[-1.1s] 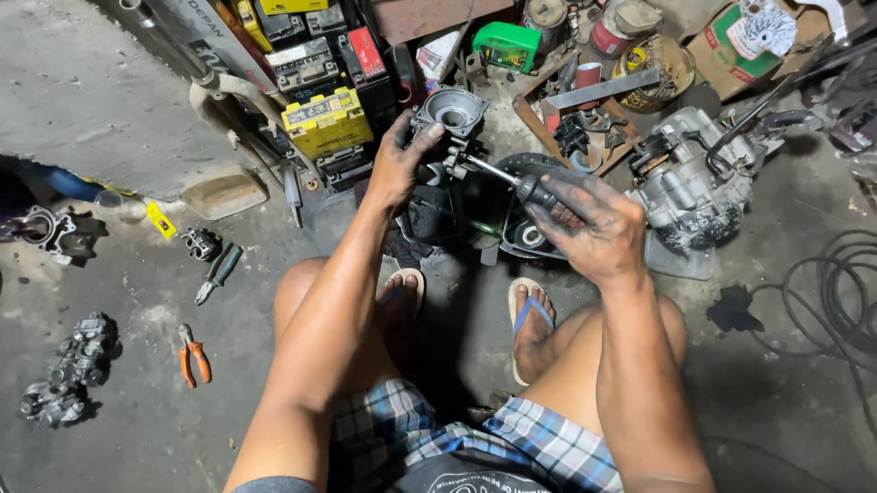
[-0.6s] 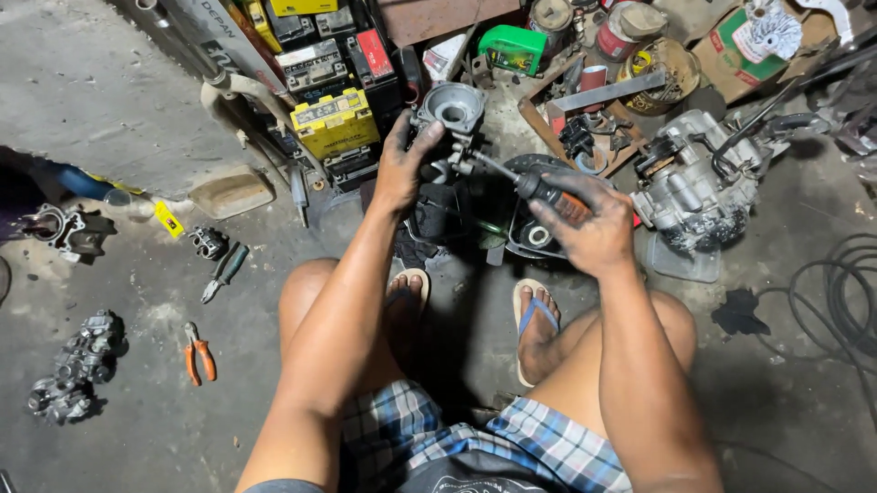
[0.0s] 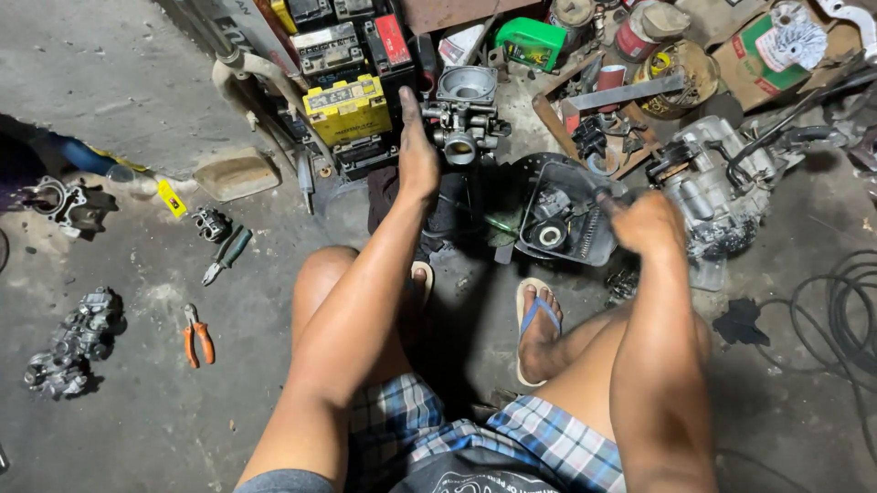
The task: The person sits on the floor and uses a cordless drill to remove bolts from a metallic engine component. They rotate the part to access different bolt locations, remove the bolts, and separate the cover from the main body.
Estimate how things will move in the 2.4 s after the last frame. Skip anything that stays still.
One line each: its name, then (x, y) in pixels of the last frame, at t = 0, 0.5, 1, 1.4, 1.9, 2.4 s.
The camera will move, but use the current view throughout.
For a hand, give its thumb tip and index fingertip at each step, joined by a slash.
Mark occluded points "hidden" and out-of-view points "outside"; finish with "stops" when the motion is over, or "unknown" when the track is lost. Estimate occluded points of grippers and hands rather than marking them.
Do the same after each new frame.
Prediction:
silver metal carburetor: (463, 112) (483, 110) (480, 106) (477, 105) (471, 102) (505, 110)
left hand: (411, 118)/(403, 91) (428, 102)/(432, 87) (455, 100)/(432, 86) (448, 99)/(437, 88) (437, 102)/(427, 97) (474, 127)/(457, 107)
right hand: (597, 197)/(621, 213) (585, 235)/(595, 231) (584, 210)/(614, 214) (583, 241)/(598, 215) (558, 155)/(573, 139) (529, 138)/(540, 94)

